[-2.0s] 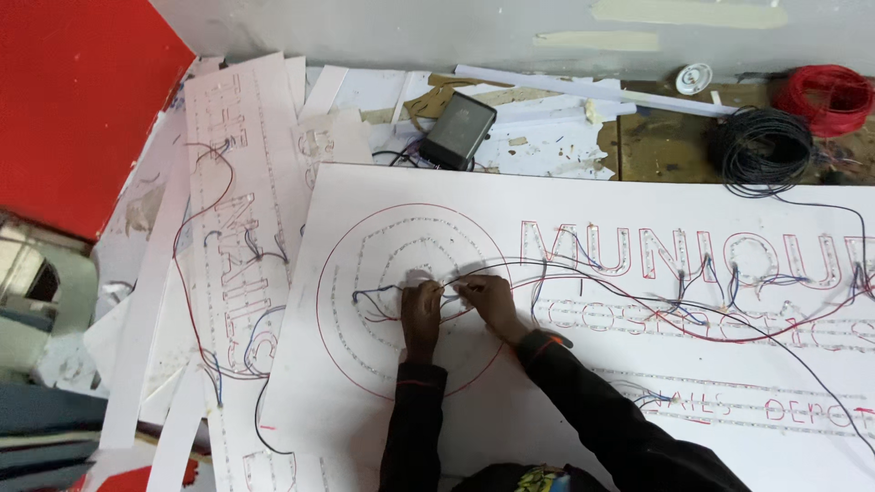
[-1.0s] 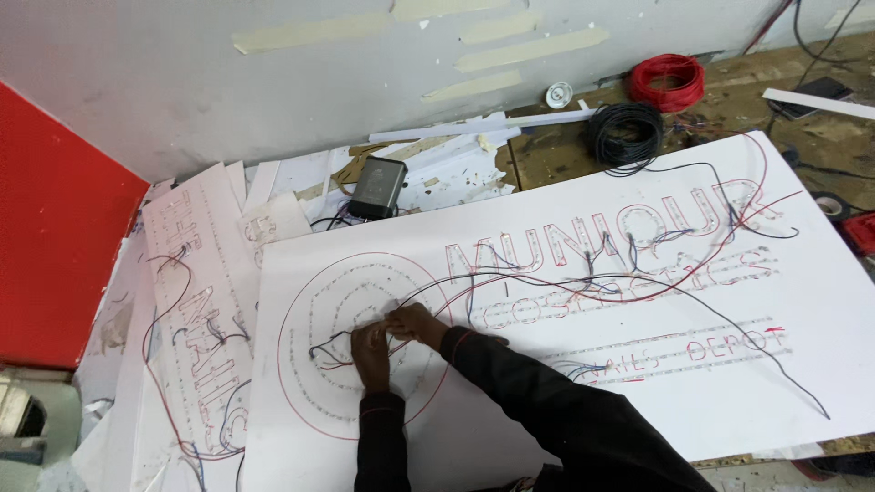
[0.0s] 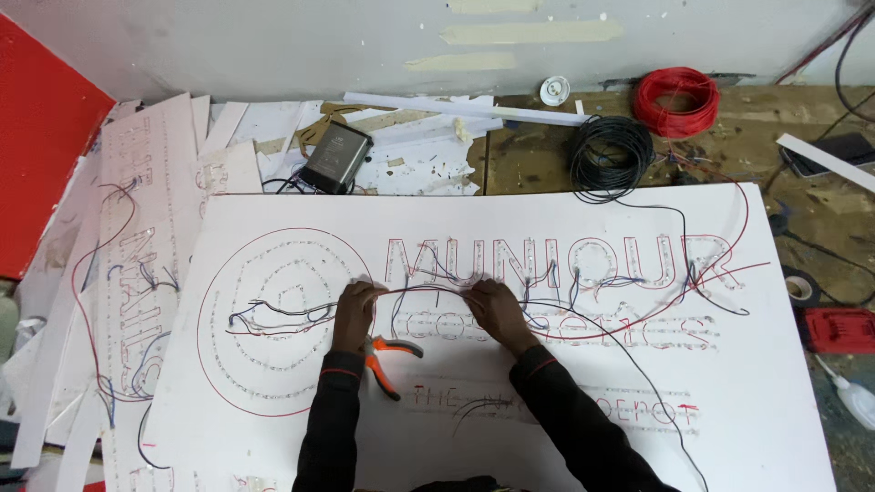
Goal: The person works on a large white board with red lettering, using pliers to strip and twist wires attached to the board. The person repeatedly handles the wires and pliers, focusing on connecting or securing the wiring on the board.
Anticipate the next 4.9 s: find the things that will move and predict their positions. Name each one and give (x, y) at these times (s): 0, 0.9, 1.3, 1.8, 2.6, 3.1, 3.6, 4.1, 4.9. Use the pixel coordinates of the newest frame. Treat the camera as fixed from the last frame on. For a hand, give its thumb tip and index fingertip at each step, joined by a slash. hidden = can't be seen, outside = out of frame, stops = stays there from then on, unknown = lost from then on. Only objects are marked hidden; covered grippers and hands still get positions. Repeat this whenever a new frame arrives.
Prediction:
long red and black wires: (489, 290) (492, 300) (473, 291) (481, 299) (498, 291) (492, 293) (463, 292) (452, 296) (467, 296)
right hand: (458, 302)/(456, 298) (508, 306)/(503, 300) (500, 301)/(501, 299) (505, 305)/(499, 305) (515, 297)/(506, 294) (511, 303)/(502, 299) (426, 286)/(432, 286) (439, 299)/(423, 285) (433, 314)/(468, 282)

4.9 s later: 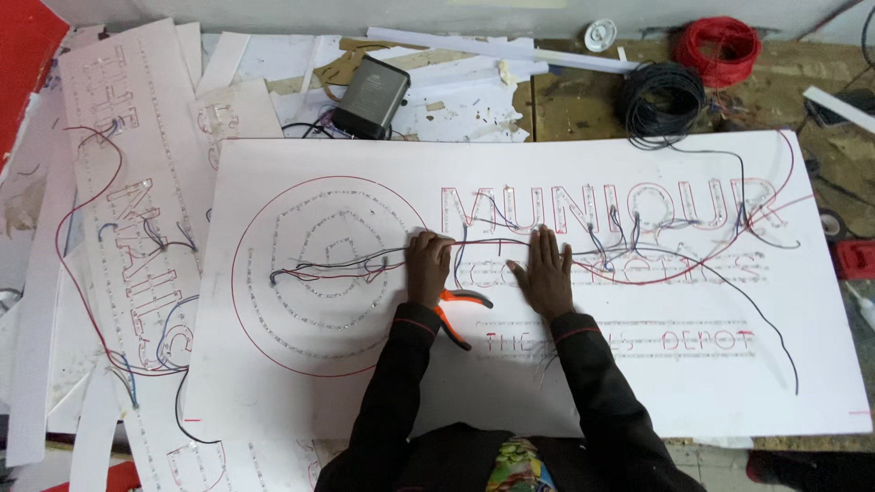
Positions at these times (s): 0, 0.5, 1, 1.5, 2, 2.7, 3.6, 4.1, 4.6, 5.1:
orange-handled pliers: (450, 305) (446, 303) (481, 296) (483, 287) (469, 255) (471, 255) (469, 237) (475, 236) (485, 276) (480, 268)
long red and black wires: (536, 245) (538, 245) (538, 243) (532, 238) (529, 236) (530, 244) (523, 222) (527, 230) stops
left hand: (455, 245)/(460, 240) (455, 248)/(455, 236) (437, 240)/(449, 239) (436, 236)/(443, 236) (445, 240)/(445, 234) (416, 233)/(443, 233) (415, 221)/(422, 228) (412, 219)/(424, 229) (442, 226)/(427, 208) (439, 208)/(438, 203)
right hand: (500, 264)/(531, 231) (430, 320)/(451, 306) (475, 311)/(480, 303) (476, 292)/(478, 288) (457, 258)/(471, 259) (461, 264)/(477, 260) (467, 252)/(482, 243) (463, 252)/(484, 245) (473, 286)/(482, 297) (463, 274)/(476, 284)

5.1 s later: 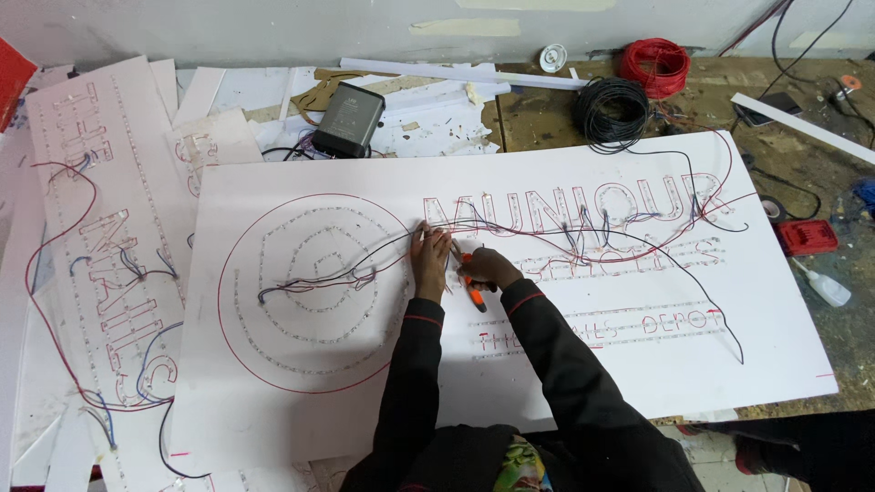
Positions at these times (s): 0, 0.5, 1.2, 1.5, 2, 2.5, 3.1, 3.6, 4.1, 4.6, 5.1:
orange-handled pliers: (468, 269) (463, 266) (453, 239) (454, 241) (461, 241) (544, 264) (559, 283) stops
long red and black wires: (509, 230) (510, 236) (509, 229) (503, 222) (511, 226) (511, 230) (525, 237) stops
left hand: (424, 216)/(422, 213) (433, 223)/(436, 221) (388, 219)/(405, 197) (400, 223)/(408, 205) (401, 224)/(411, 208) (427, 236)/(432, 227) (448, 225)/(441, 222) (456, 228)/(453, 225) (443, 236)/(444, 233) (427, 225)/(438, 221) (449, 257)/(434, 247)
right hand: (451, 280)/(464, 288) (447, 270)/(460, 277) (452, 258)/(465, 252) (450, 256)/(466, 252) (457, 257)/(471, 252) (542, 284)/(557, 284) (445, 230)/(442, 228) (454, 225)/(450, 221) (447, 226)/(444, 231) (452, 236)/(446, 234) (453, 238)/(451, 236)

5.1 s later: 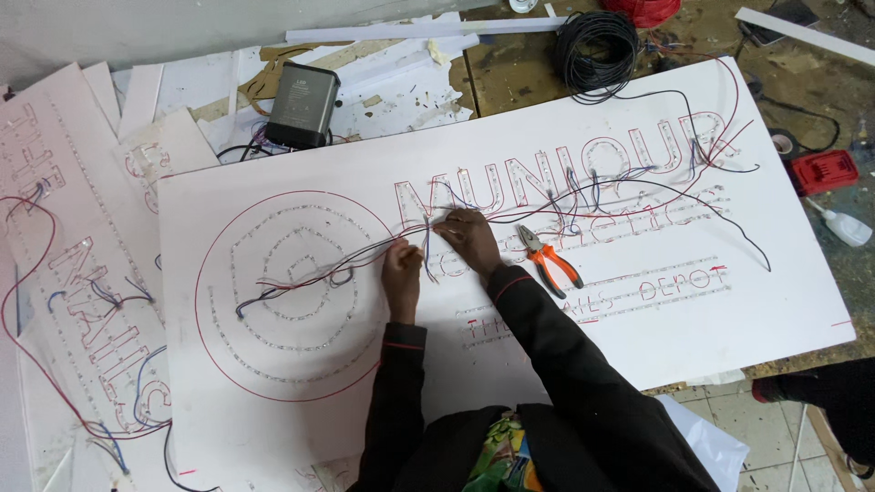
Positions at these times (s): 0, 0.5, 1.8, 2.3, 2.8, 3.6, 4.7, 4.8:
left hand: (425, 246)/(409, 235) (416, 249)/(410, 251) (401, 239)/(406, 232) (409, 238)/(407, 234) (425, 244)/(417, 235) (440, 281)/(434, 282) (427, 249)/(425, 256) (426, 239)/(425, 240)

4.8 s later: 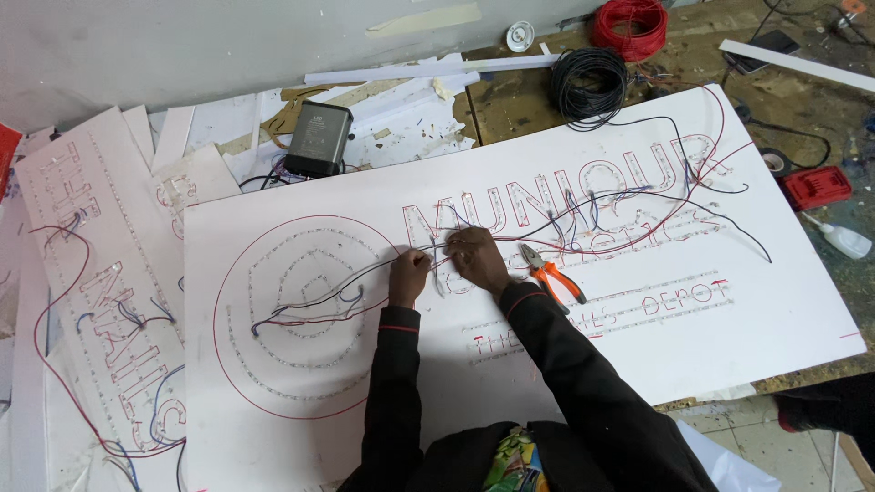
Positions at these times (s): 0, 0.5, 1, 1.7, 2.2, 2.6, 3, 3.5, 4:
left hand: (435, 257)/(435, 258) (421, 236)/(427, 241) (431, 234)/(433, 240) (423, 235)/(428, 243) (427, 247)/(420, 236) (437, 255)/(439, 254) (437, 252)/(440, 249) (442, 259)/(442, 255) (437, 260)/(442, 258)
right hand: (445, 250)/(436, 256) (431, 262)/(429, 252) (430, 254)/(428, 252) (441, 254)/(439, 250) (427, 260)/(432, 257) (439, 259)/(438, 255) (436, 256)/(441, 258) (432, 251)/(436, 251) (427, 256)/(434, 260)

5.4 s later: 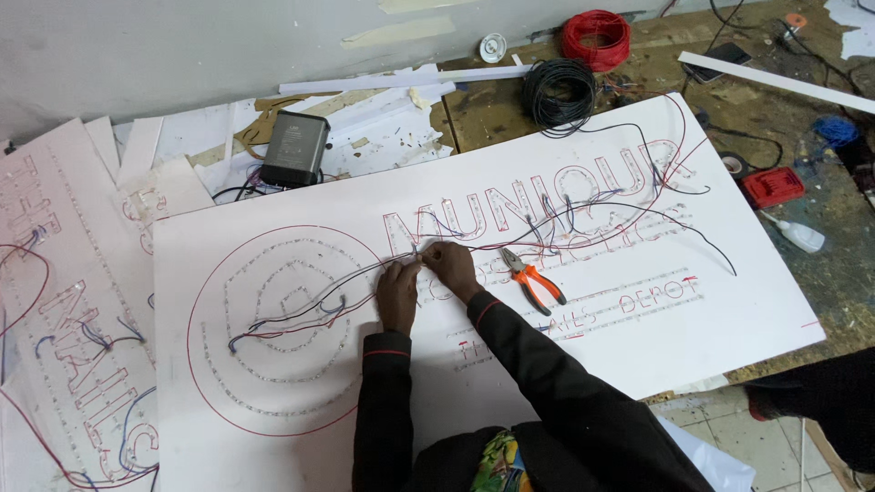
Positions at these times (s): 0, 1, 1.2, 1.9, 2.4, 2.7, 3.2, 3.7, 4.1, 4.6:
right hand: (413, 256)/(420, 258) (413, 280)/(415, 263) (419, 249)/(417, 254) (410, 264)/(410, 271) (419, 268)/(413, 261) (415, 265)/(420, 261) (411, 267)/(407, 274) (427, 275)/(416, 264) (412, 261)/(415, 267) (417, 272)/(407, 265)

